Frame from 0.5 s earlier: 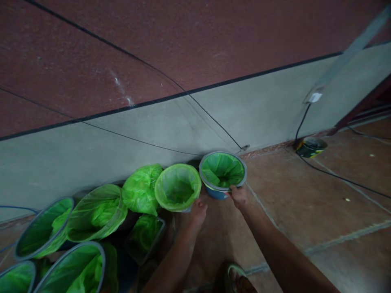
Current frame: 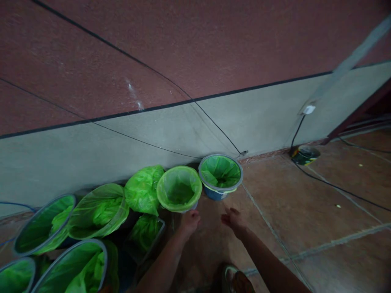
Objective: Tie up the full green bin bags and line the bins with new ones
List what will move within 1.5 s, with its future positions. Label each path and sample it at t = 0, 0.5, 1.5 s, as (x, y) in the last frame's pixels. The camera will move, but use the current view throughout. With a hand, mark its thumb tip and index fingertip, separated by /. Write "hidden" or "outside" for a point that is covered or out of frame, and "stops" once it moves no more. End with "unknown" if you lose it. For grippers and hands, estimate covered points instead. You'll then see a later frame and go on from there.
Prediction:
left hand: (202, 217)/(200, 215) (140, 248)/(138, 248) (77, 238)/(82, 239)
right hand: (225, 207)/(228, 208) (210, 230)/(212, 230) (118, 217)/(116, 220)

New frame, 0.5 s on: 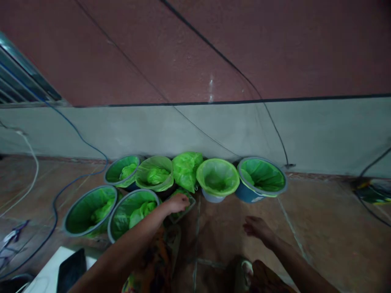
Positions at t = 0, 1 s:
left hand: (190, 205)/(189, 204) (139, 185)/(140, 187)
right hand: (244, 217)/(244, 219) (166, 181)/(165, 182)

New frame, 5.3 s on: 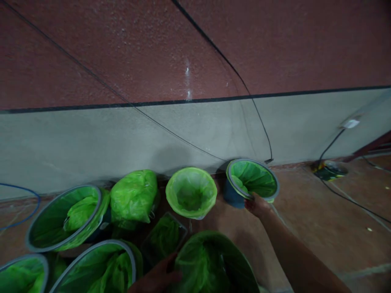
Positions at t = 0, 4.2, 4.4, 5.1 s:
dark round bin: (215, 267) outside stops
open green bin bag with crumpled bags inside: (214, 265) outside outside outside
left hand: (181, 274)/(188, 258) (174, 277)/(168, 266) (169, 278)/(166, 279) (195, 254)/(179, 230)

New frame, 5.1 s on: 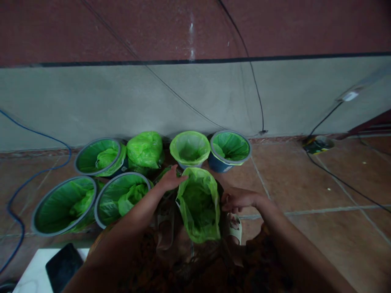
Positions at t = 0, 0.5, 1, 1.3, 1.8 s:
open green bin bag with crumpled bags inside: (199, 204) (201, 202) (203, 200) (202, 197) (202, 197)

